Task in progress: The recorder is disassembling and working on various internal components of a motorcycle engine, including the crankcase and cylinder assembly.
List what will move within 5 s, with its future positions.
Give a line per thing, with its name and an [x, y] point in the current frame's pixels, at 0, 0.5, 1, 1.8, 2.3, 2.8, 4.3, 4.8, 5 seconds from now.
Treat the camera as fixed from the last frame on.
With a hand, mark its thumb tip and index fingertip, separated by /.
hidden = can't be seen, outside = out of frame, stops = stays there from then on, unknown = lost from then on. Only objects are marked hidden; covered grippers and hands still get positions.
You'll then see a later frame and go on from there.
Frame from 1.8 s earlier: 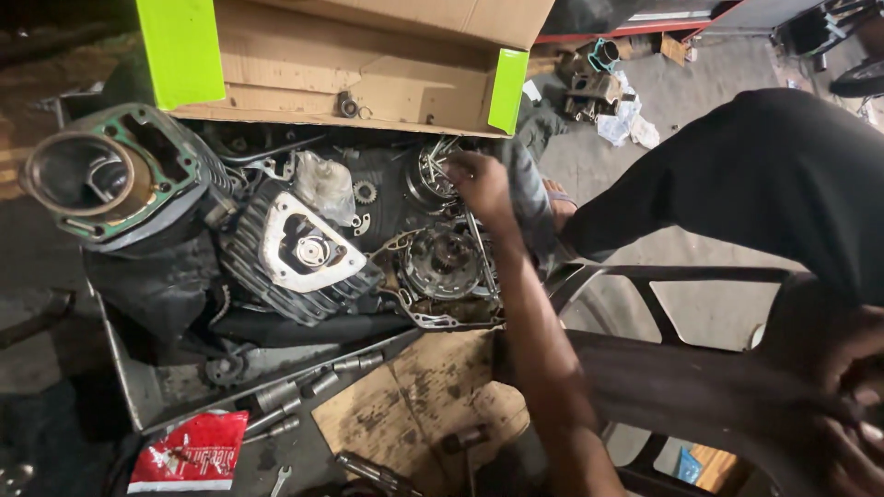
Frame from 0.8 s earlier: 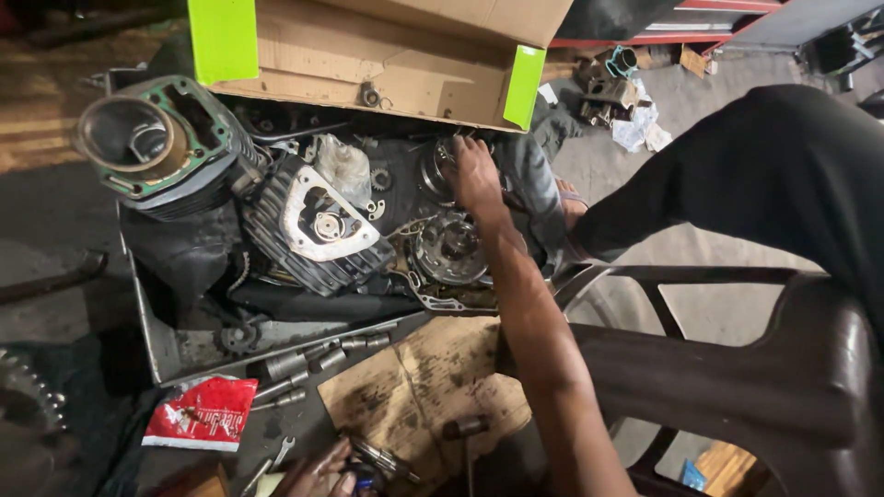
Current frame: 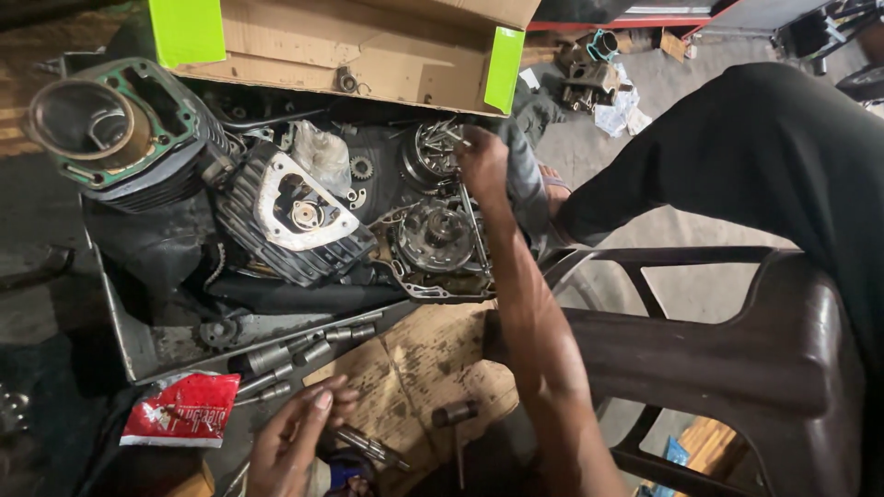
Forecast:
bunch of long steel bolts: [453, 137] [368, 249] [290, 354] [313, 391] [300, 382] [292, 362] [334, 381] [328, 378] [311, 389]
left hand: [318, 402]/[337, 384] [264, 344]/[308, 300] [268, 338]/[302, 322] [298, 385]/[315, 353] [278, 374]/[306, 348] [263, 348]/[288, 336] [319, 371]/[344, 352] [313, 369]/[339, 350] [297, 377]/[322, 358]
right hand: [461, 141]/[466, 126] [379, 270]/[370, 242] [338, 345]/[311, 321] [434, 145]/[428, 138] [436, 144]/[433, 142] [377, 283]/[361, 272] [434, 129]/[452, 127] [439, 138]/[441, 135] [437, 145]/[435, 140]

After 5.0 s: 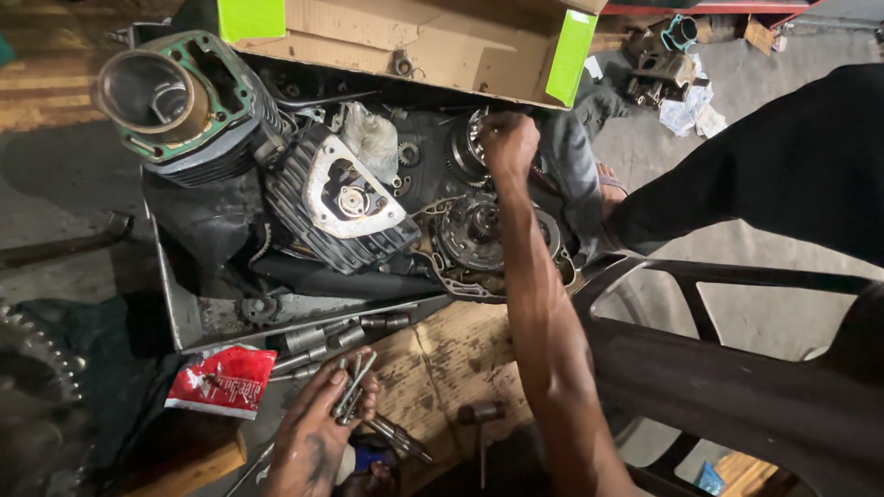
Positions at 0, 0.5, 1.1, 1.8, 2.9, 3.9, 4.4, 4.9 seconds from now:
bunch of long steel bolts: [352, 388] [347, 367] [380, 351] [401, 376] [384, 374] [329, 386] outside outside
left hand: [338, 376]/[363, 355] [327, 358]/[353, 334] [361, 322]/[388, 314] [391, 369]/[408, 339] [374, 364]/[392, 335] [290, 378]/[328, 338] outside/[237, 426] outside
right hand: [489, 124]/[486, 119] [472, 223]/[471, 216] [422, 355]/[402, 331] [501, 131]/[502, 128] [500, 109]/[497, 103] [418, 239]/[416, 237] outside outside

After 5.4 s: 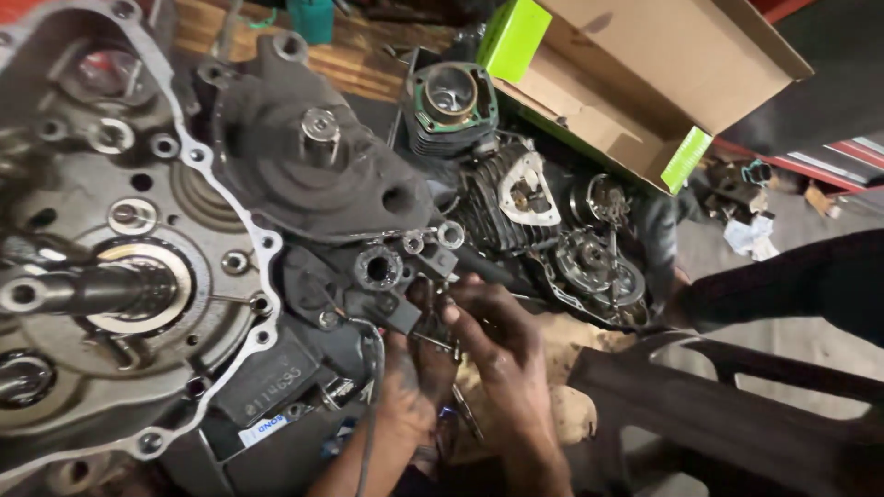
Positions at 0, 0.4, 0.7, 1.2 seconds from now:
long steel bolt: hidden hidden [475, 311] [497, 317]
right hand: [453, 314]/[452, 303] [476, 307]/[467, 295] [508, 288]/[498, 274] [509, 288]/[494, 275]

